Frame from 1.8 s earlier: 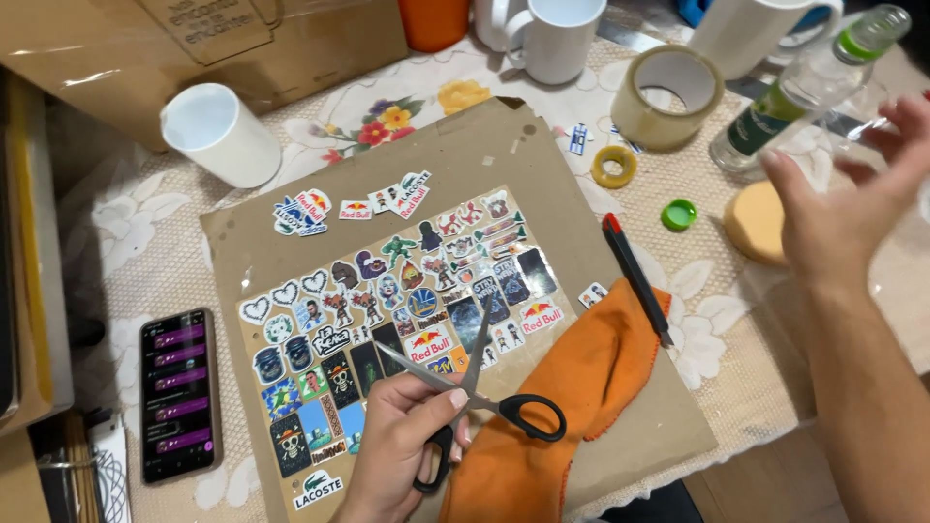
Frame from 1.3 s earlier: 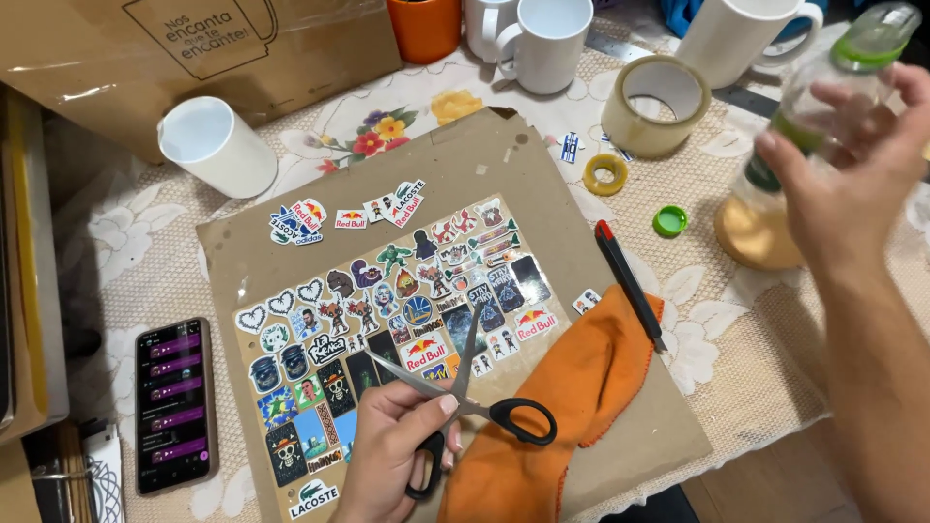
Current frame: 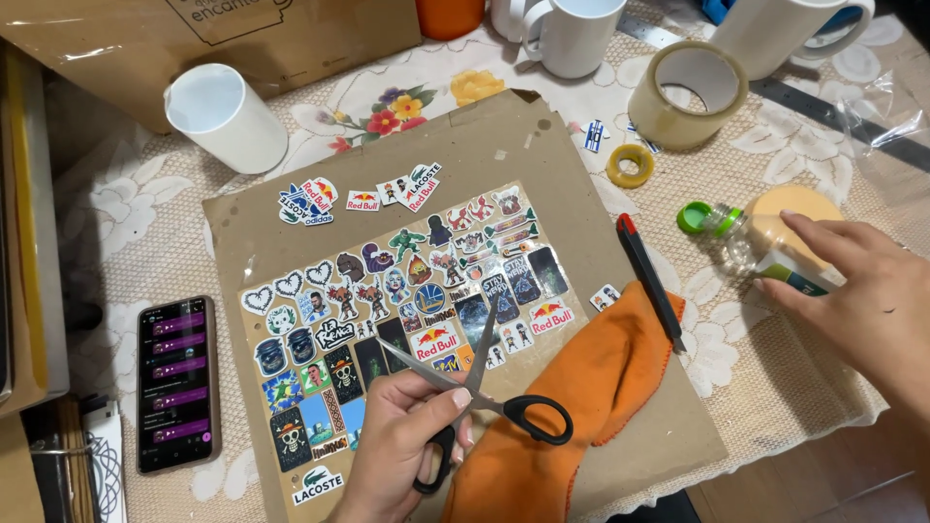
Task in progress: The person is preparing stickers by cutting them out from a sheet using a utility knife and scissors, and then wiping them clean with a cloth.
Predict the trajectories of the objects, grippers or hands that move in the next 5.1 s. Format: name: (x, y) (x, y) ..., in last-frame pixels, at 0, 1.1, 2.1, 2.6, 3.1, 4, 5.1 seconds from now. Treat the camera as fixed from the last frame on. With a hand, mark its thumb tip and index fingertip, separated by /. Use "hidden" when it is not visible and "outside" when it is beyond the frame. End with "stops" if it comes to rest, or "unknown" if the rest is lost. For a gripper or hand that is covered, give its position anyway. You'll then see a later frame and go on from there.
clear bottle with green label: (777, 264) (838, 109) (724, 144) stops
left hand: (465, 394)/(472, 392) (467, 395)/(477, 388) (476, 396)/(487, 387) (482, 391)/(492, 388) (480, 390)/(489, 408) (476, 387)/(484, 399) (478, 388)/(486, 394)
right hand: (764, 281)/(790, 213) (807, 109)/(886, 54) (692, 227)/(698, 216) unknown

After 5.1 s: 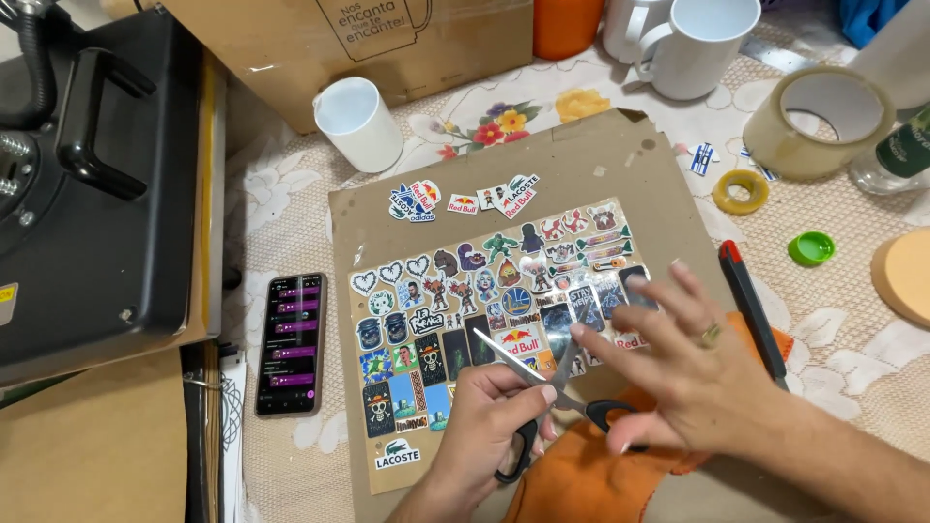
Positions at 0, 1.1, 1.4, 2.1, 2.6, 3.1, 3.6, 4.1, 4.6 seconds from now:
black and red utility knife: (751, 312) (760, 299) (753, 290) (691, 317) (667, 307) (688, 307) (667, 329) (680, 313) (680, 314)
right hand: (614, 457)/(580, 334) (752, 323)/(794, 344) (669, 343)/(668, 320) (650, 336)/(621, 326) (633, 330)/(614, 335) (620, 333)/(618, 335) (599, 363)/(601, 359) (612, 347)/(609, 343) (613, 343)/(613, 341)

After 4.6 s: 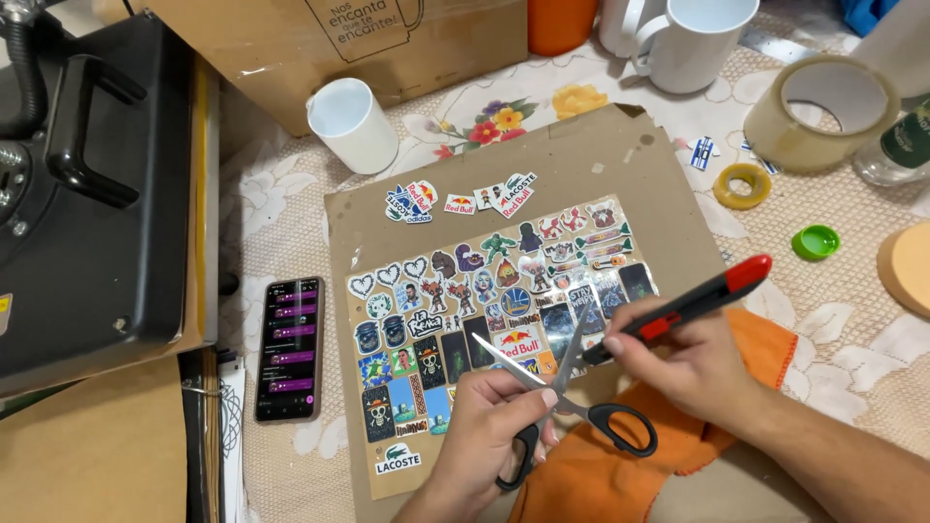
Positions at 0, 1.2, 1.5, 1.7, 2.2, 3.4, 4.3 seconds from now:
black and red utility knife: (679, 311) (675, 320) (684, 312) (691, 308) (699, 301) (669, 338) (873, 301)
right hand: (612, 342)/(611, 340) (605, 348)/(604, 344) (612, 340)/(610, 339) (616, 334)/(612, 335) (619, 320)/(616, 324) (595, 372)/(595, 367) (747, 381)/(775, 393)

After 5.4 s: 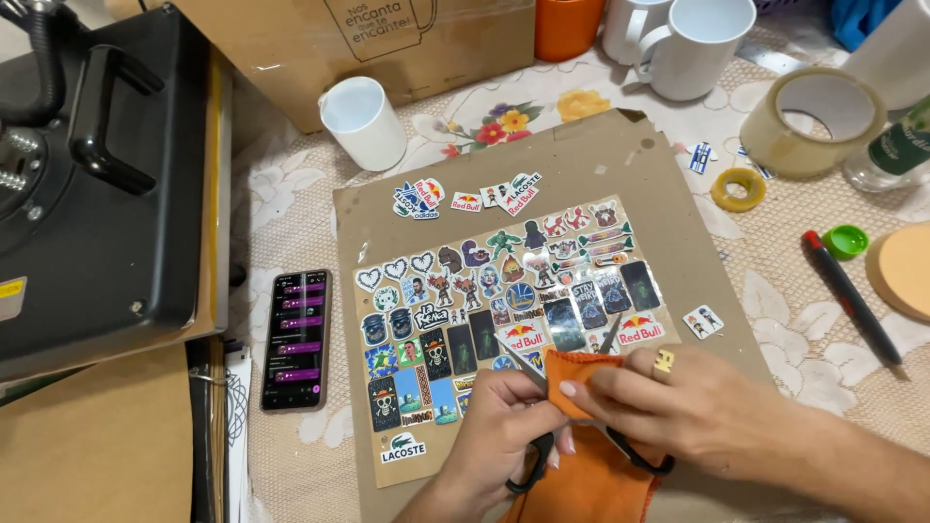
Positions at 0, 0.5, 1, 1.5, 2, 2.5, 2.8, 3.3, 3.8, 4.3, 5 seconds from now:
black-handled scissors: (570, 415) (564, 401) (558, 389) (564, 400) (571, 401) (563, 401) (571, 401) (570, 404) (571, 405) stops
orange cloth: (599, 453) (603, 441) (630, 413) (595, 451) (694, 410) (684, 433) stops
left hand: (574, 407)/(575, 428) (562, 391)/(561, 409) (555, 385)/(565, 382) (567, 387)/(571, 401) (570, 394)/(574, 397) (560, 395)/(567, 398) (569, 393)/(571, 401) (570, 397)/(577, 400) (570, 399)/(578, 398) (571, 400)/(574, 416) (573, 402)/(573, 422)
right hand: (632, 426)/(577, 390) (607, 402)/(582, 367) (657, 315)/(630, 315) (591, 413)/(554, 379) (805, 317)/(832, 297) (840, 249)/(848, 242) (862, 237)/(856, 228) (640, 510)/(598, 378) (636, 497)/(603, 366) (632, 465)/(606, 338) (639, 469)/(603, 359)

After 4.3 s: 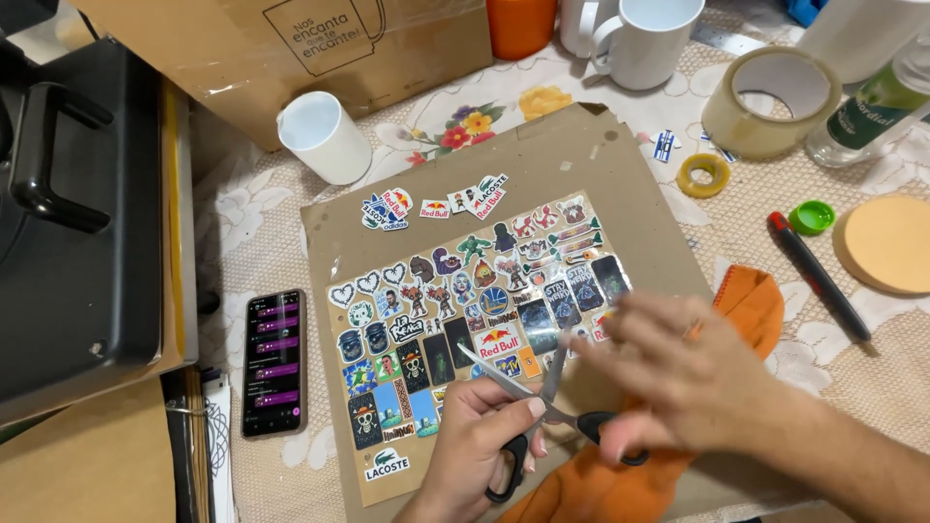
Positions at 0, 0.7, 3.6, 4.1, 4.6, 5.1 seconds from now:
black-handled scissors: (545, 408) (549, 410) (559, 417) (533, 413) (490, 406) (529, 393)
orange cloth: (661, 429) (661, 429) (661, 429) (661, 429) (626, 371) (603, 432)
left hand: (543, 401)/(548, 416) (547, 403)/(548, 422) (550, 414)/(560, 400) (526, 411)/(538, 390) (485, 406)/(494, 403) (531, 395)/(537, 409)
right hand: (601, 464)/(569, 337) (606, 468)/(568, 358) (634, 236)/(628, 245) unknown

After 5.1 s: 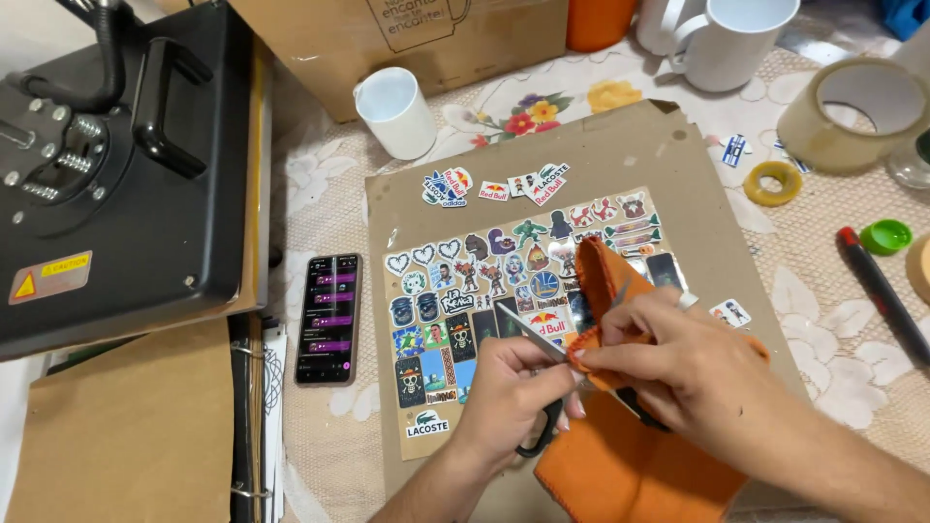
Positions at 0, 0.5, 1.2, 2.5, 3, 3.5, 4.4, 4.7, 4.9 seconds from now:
black-handled scissors: (580, 368) (585, 385) (553, 407) (532, 407) (561, 391) (597, 388) (589, 389) (586, 384) (583, 382)
orange cloth: (639, 421) (652, 433) (669, 385) (660, 378) (685, 363) stops
left hand: (582, 370)/(586, 384) (588, 391)/(596, 399) (554, 405)/(551, 420) (519, 434)/(524, 424) (544, 422)/(554, 405) (589, 405)/(589, 403) (579, 412)/(578, 429) (577, 407)/(572, 421) (578, 402)/(573, 419)
right hand: (606, 366)/(576, 357) (592, 393)/(626, 377) (639, 282)/(681, 290) (679, 282)/(662, 264) (884, 286)/(896, 275) (858, 256)/(880, 253) (617, 498)/(603, 397) (618, 474)/(611, 378) (605, 490)/(590, 396)

